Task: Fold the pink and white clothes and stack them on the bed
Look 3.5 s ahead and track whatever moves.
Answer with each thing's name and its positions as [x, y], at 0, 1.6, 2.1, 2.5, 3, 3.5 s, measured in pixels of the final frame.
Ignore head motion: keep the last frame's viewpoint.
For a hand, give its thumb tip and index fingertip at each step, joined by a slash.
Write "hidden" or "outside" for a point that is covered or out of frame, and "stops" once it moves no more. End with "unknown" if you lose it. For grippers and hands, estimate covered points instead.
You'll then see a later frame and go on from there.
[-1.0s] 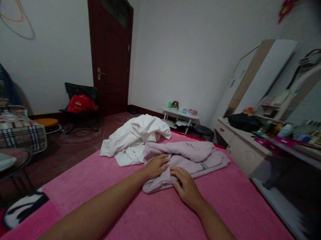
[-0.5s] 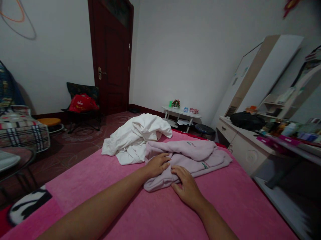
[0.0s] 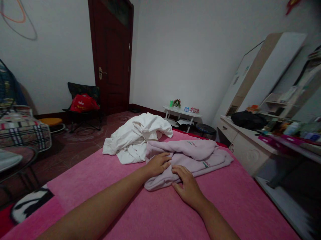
light pink sweatshirt: [189, 158] [203, 187] [190, 185] [187, 189] [188, 190] [200, 197]
left hand: [170, 163]/[173, 159] [193, 192]/[198, 171] [156, 161]/[157, 158] [159, 165]/[156, 156] [167, 166]/[168, 151] [165, 153]/[164, 143]
right hand: [175, 184]/[171, 175] [231, 235]/[229, 236] unknown

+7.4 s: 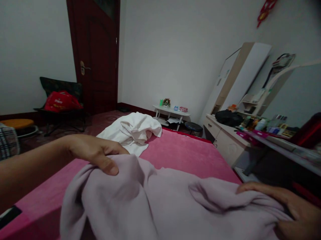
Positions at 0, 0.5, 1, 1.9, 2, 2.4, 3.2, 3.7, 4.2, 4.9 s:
light pink sweatshirt: [168, 200] [176, 148] [177, 150] [178, 149] [178, 148] [179, 170] [171, 169] [171, 170] [169, 168] [171, 174]
left hand: [118, 170]/[126, 170] [154, 136]/[158, 124] unknown
right hand: [257, 197]/[243, 174] [212, 171]/[208, 157] [208, 170]/[201, 158] [210, 165]/[204, 162] [212, 165]/[206, 162] [225, 205]/[213, 208] [179, 178]/[175, 179] [179, 179]/[174, 179] [179, 179]/[175, 179] [216, 188]/[216, 176]

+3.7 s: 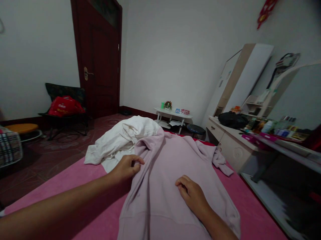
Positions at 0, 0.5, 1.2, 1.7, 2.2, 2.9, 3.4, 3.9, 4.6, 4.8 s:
light pink sweatshirt: [173, 177] [171, 175] [173, 181] [181, 186] [177, 196] [176, 182] [174, 181] [176, 182] [173, 197] [173, 197]
left hand: [139, 165]/[144, 164] [111, 136]/[111, 138] [123, 199]/[148, 195] [133, 174]/[152, 177] [124, 207]/[138, 215] [155, 149]/[155, 144] [156, 147]/[154, 145] [165, 150]/[167, 143] [160, 161]/[161, 154] [160, 160]/[160, 155]
right hand: [182, 187]/[177, 187] [182, 187]/[177, 188] [222, 198]/[222, 184] [238, 192]/[232, 180] outside/[241, 238] [210, 163]/[210, 157] [204, 158]/[207, 162] [201, 156]/[205, 151] [199, 168]/[201, 163] [201, 170]/[199, 165]

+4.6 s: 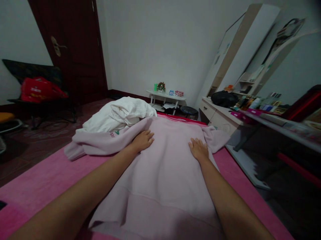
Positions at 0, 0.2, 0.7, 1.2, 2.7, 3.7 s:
left hand: [153, 139]/[154, 134] [153, 139]/[153, 134] [156, 150]/[157, 141] [139, 168]/[146, 159] [119, 152]/[121, 149] [128, 104]/[138, 111]
right hand: [190, 143]/[192, 139] [192, 144]/[191, 141] [192, 145]/[189, 142] [159, 145]/[163, 135] [155, 151]/[155, 143] [180, 136]/[176, 136]

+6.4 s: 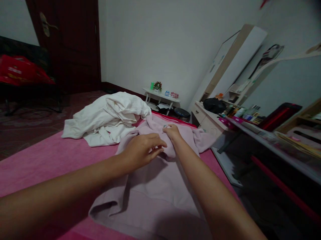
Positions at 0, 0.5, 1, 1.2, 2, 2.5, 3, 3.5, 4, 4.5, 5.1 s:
light pink sweatshirt: [158, 170] [158, 174] [155, 170] [153, 169] [158, 165] [173, 160] [168, 152] [170, 152] [169, 171] stops
left hand: [162, 149]/[167, 149] [182, 152]/[186, 151] [160, 134]/[160, 135] [113, 113]/[114, 114] [115, 157]/[115, 154] [147, 173]/[145, 172] [150, 140]/[153, 133] [161, 154]/[160, 137] [161, 155]/[161, 142] [159, 155]/[160, 145] [157, 216]/[159, 187]
right hand: [163, 129]/[163, 127] [158, 128]/[162, 126] [160, 131]/[163, 127] [165, 133]/[168, 131] [161, 122]/[162, 121] [180, 139]/[182, 138] unknown

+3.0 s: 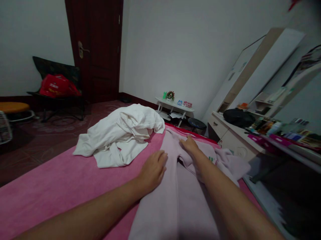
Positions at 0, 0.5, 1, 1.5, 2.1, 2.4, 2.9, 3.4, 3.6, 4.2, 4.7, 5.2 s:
light pink sweatshirt: [186, 180] [188, 177] [186, 204] [186, 204] [186, 204] [186, 204] [189, 200] [190, 199] [190, 202] [189, 195] [191, 193] [190, 188]
left hand: [166, 167]/[170, 156] [180, 188]/[177, 162] [180, 190]/[178, 167] [177, 189]/[177, 172] outside [192, 197]/[187, 200] [180, 169]/[185, 161] [180, 171]/[184, 165] [178, 160]/[181, 160] [173, 156]/[173, 150] [172, 154]/[173, 150] [184, 166]/[188, 163]

